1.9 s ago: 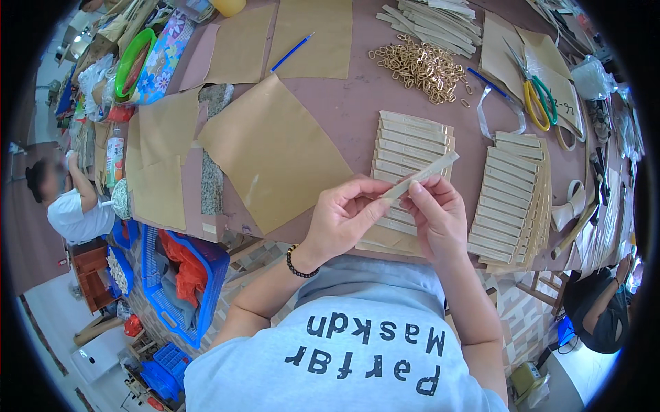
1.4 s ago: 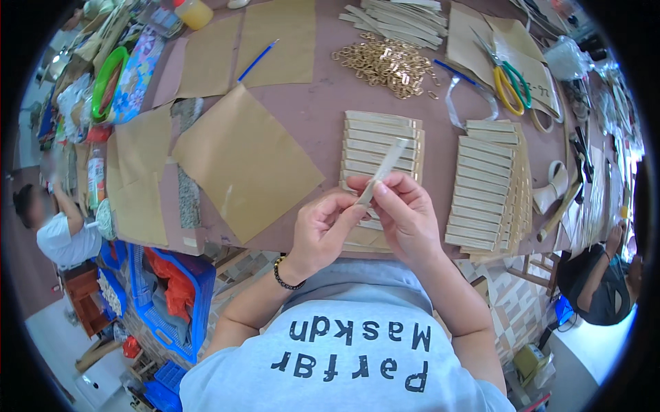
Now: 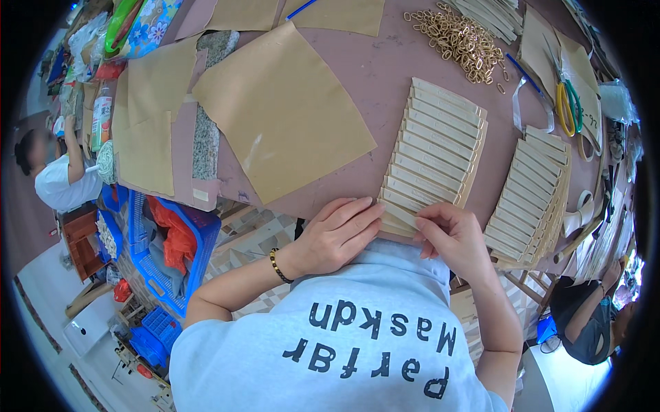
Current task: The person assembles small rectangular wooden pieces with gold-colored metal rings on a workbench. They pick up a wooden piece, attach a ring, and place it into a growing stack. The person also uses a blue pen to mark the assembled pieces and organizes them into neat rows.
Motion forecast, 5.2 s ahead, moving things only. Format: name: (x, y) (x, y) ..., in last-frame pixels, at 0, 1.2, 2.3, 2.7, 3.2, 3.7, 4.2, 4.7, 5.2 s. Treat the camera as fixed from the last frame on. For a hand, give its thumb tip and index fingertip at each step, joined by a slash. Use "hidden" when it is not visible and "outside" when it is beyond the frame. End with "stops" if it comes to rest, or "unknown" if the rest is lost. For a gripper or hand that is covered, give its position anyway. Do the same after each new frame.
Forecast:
blue pen: (523, 73) (523, 73) (572, 109) (520, 204) (507, 197) (506, 196) (507, 196) (507, 196) (500, 202)
brown card of ringed strips: (433, 157) (433, 157) (433, 157) (433, 157) (433, 157) (433, 157) (433, 157) (433, 157) (429, 173)
left hand: (366, 237)/(375, 224) (372, 236)/(384, 219) (399, 240)/(413, 218) (412, 235)/(426, 207) (423, 224)/(431, 199) (438, 205)/(443, 173) (449, 181)/(450, 156) (447, 167)/(448, 147) (425, 125)/(419, 109)
right hand: (424, 223)/(421, 224) (438, 227)/(451, 223) (556, 99)/(554, 99) (514, 197)/(507, 180) (497, 194)/(492, 176) (496, 193)/(492, 175) (497, 193)/(493, 175) (499, 193)/(494, 168) (492, 199)/(487, 171)

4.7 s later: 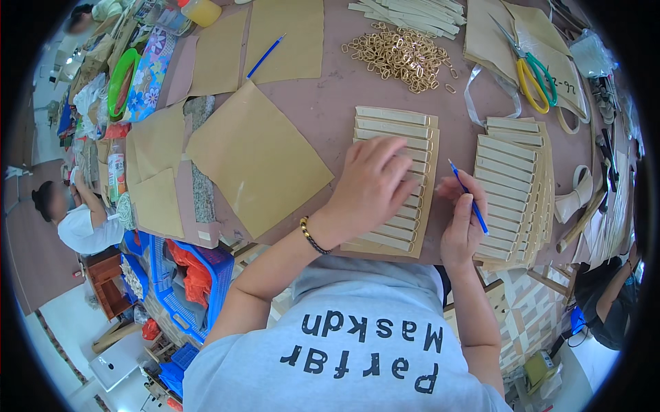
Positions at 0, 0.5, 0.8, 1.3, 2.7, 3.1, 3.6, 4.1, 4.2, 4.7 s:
blue pen: (469, 198) (462, 204) (452, 213) (412, 241) (408, 240) (417, 238) (459, 252) (464, 232) stops
brown card of ringed strips: (395, 180) (392, 191) (358, 173) (343, 170) (339, 159) stops
left hand: (409, 182)/(405, 163) (380, 147)/(369, 134) (352, 126)/(345, 98) (357, 234)/(358, 219) unknown
right hand: (466, 195)/(458, 171) (458, 203)/(450, 177) (447, 213)/(436, 187) (389, 238)/(391, 232) (385, 235)/(389, 232) (397, 232)/(400, 228) (451, 248)/(448, 231) (455, 228)/(448, 211) stops

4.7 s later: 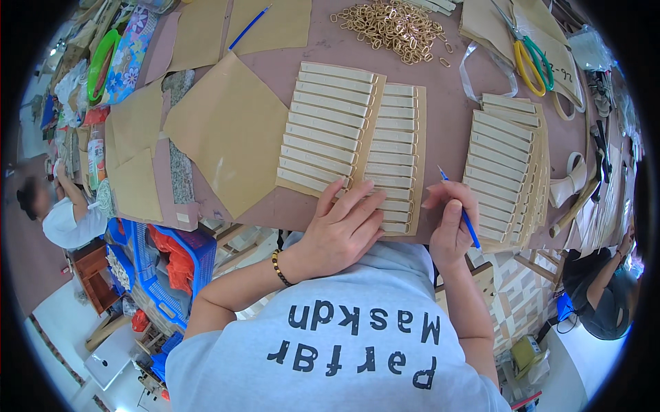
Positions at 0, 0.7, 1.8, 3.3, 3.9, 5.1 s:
blue pen: (460, 208) (463, 207) (461, 207) (441, 230) (437, 230) (475, 199)
brown card of ringed strips: (388, 159) (388, 159) (388, 159) (379, 137) stops
left hand: (374, 235)/(376, 218) (406, 206)/(403, 174) (413, 159)/(406, 127) (383, 218)/(401, 194) (384, 218)/(402, 192) (318, 198)/(337, 171)
right hand: (450, 202)/(441, 186) (455, 200)/(445, 185) (453, 198)/(441, 183) (422, 217)/(421, 216) (416, 219)/(418, 217) (472, 187)/(459, 169)

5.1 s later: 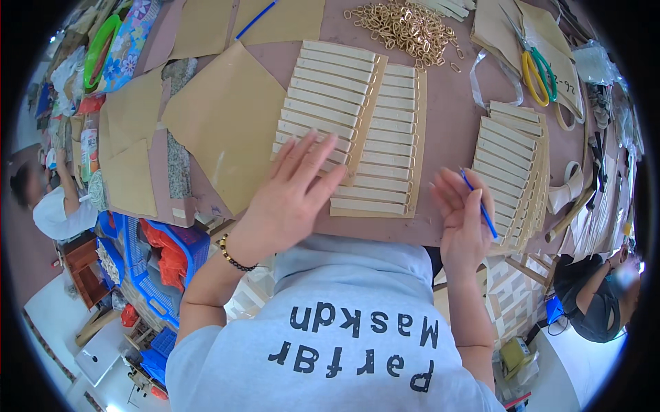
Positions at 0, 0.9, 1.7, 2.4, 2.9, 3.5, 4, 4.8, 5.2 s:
blue pen: (478, 203) (426, 157) (531, 203) (548, 221) (531, 163) (487, 133) (537, 185) (550, 184) (547, 187)
brown card of ringed strips: (330, 110) (361, 142) (474, 174) (504, 186) (505, 179) (505, 179) (502, 177) (511, 180) (508, 181)
brown card of ringed strips: (384, 141) (382, 131) (509, 175) hidden hidden hidden hidden hidden hidden
left hand: (322, 197)/(343, 170) (346, 214)/(355, 203) (387, 187)/(382, 138) (485, 213)/(487, 157) (445, 219)/(458, 179) (303, 204)/(303, 176) (472, 186)/(468, 156) (523, 170)/(508, 148) (530, 180)/(535, 158)
right hand: (476, 191)/(464, 172) (389, 164)/(417, 146) (501, 201)/(522, 192) (537, 204)/(545, 203) (515, 153)/(525, 132) (476, 135)/(488, 108) (526, 176)/(543, 159) (541, 174)/(543, 157) (537, 175)/(537, 160)

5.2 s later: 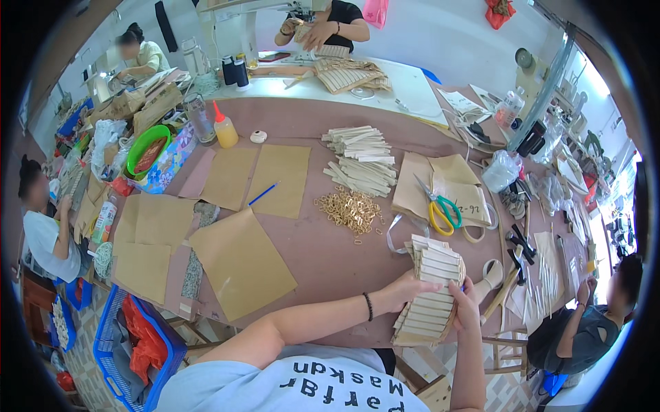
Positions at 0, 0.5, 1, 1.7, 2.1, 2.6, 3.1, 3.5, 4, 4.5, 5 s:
blue pen: (464, 287) (439, 275) (395, 275) (406, 284) (401, 286) (405, 291) (416, 312) (413, 331) (419, 330) (411, 328) (335, 292)
brown card of ringed strips: (431, 296) (376, 303) (354, 305) (349, 309) (349, 306) (349, 310) (357, 311) (357, 311) (358, 311) (348, 314) (270, 282)
stack of brown cards with strips: (431, 290) (374, 299) (353, 299) stops
left hand: (440, 286)/(446, 272) (372, 301)/(374, 285) (336, 284)/(330, 257) (328, 291)/(325, 269) (324, 292)/(324, 272) (321, 288)/(322, 271) (330, 296)/(341, 274) (352, 313)/(370, 301) (355, 306)/(363, 307) (329, 352)/(329, 350) (242, 275)/(270, 261)
right hand: (451, 283)/(453, 273) (427, 270)/(429, 259) (382, 267)/(380, 259) (393, 279)/(394, 270) (389, 284)/(391, 275) (390, 287)/(391, 279) (400, 311)/(401, 304) (398, 328)/(399, 321) (406, 321)/(399, 319) (383, 336)/(399, 330) (306, 312)/(323, 296)

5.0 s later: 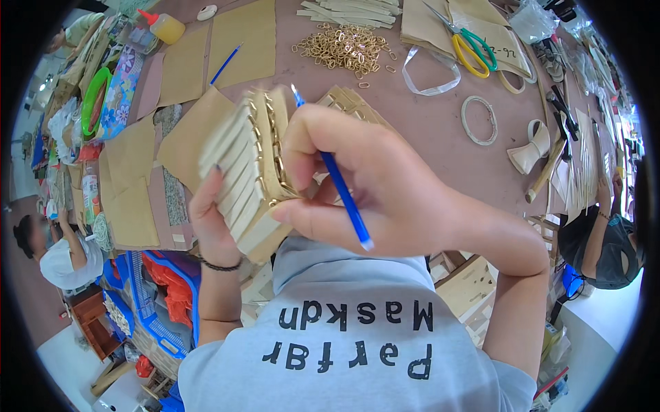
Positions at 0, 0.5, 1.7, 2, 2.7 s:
blue pen: (332, 168) (442, 165) (434, 173) (436, 180) (444, 201)
brown card of ringed strips: (245, 173) (217, 160) stops
small batch of brown cards with strips: hidden (367, 180) (357, 188) (351, 189) (356, 197)
left hand: (204, 179)/(242, 143) (214, 170)/(193, 151) (305, 166)/(302, 132) (294, 228)/(277, 192) (351, 227)/(352, 200)
right hand: (289, 215)/(311, 180) (416, 174)/(421, 167) (414, 188)/(415, 175) (411, 198)/(419, 181) (421, 215)/(432, 207)

